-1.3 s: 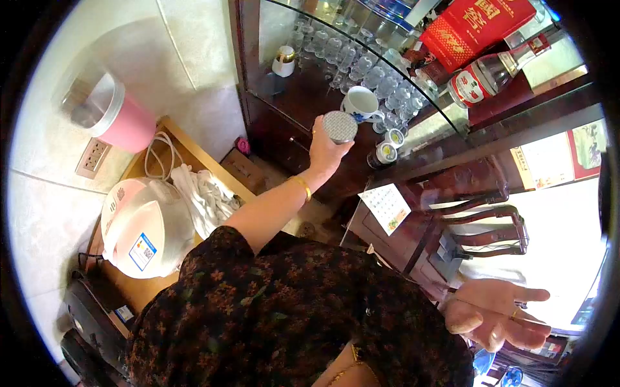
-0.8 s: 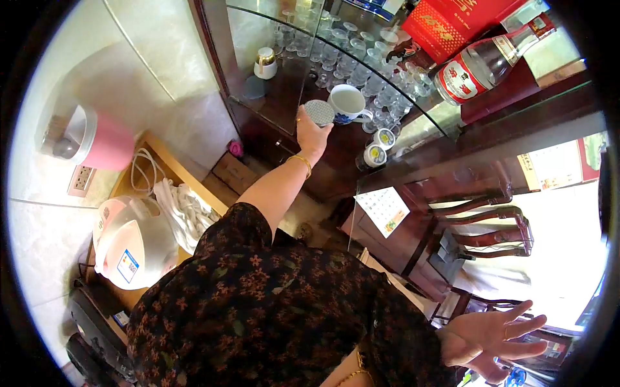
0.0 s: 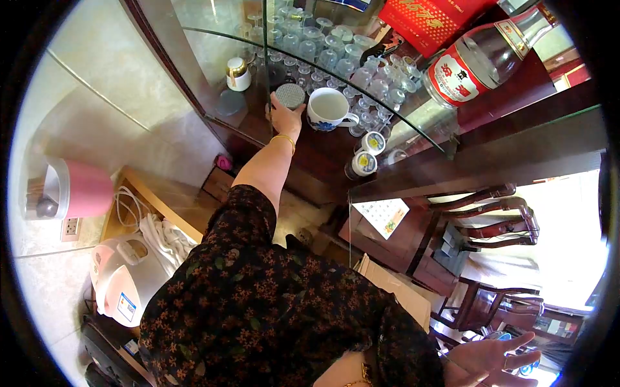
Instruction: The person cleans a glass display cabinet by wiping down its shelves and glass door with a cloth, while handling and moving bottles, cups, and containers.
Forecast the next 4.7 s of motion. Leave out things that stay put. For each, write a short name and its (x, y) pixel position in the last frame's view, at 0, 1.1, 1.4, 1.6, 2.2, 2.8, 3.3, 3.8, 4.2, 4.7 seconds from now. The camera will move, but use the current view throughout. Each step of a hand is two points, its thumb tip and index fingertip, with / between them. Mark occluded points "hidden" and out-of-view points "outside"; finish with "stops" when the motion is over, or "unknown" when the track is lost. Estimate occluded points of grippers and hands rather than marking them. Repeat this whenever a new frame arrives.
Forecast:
white cloth: (167, 242) (167, 242) (167, 242) (167, 242) (167, 242) (167, 242) (167, 242) (178, 244) (183, 261) hidden
glass cabinet door: (484, 247) (447, 177) (433, 78) (433, 51) (422, 44) (417, 39) (410, 48) (406, 80) stops
left hand: (303, 106)/(270, 93) (244, 171)/(246, 162) (242, 180)/(239, 167) (252, 202)/(248, 188) (263, 208)/(261, 192) (257, 215)/(254, 196) (225, 258)/(222, 243) (209, 272)/(192, 250) (181, 276)/(169, 258) unknown

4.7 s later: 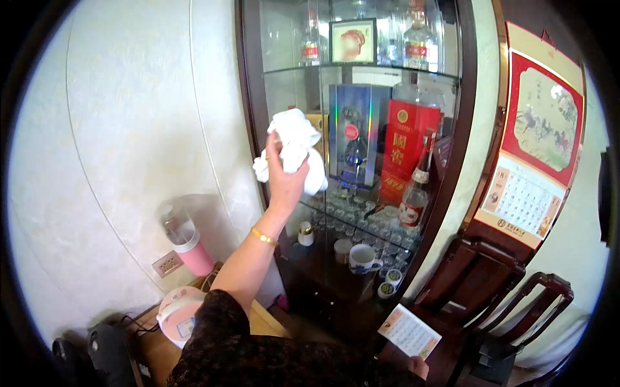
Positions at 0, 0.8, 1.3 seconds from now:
white cloth: (294, 147) (304, 260) (301, 266)
left hand: (308, 161)/(280, 133) (305, 248)/(309, 249) (299, 259)/(299, 257)
right hand: (410, 358)/(411, 359) (425, 377)/(424, 379) outside

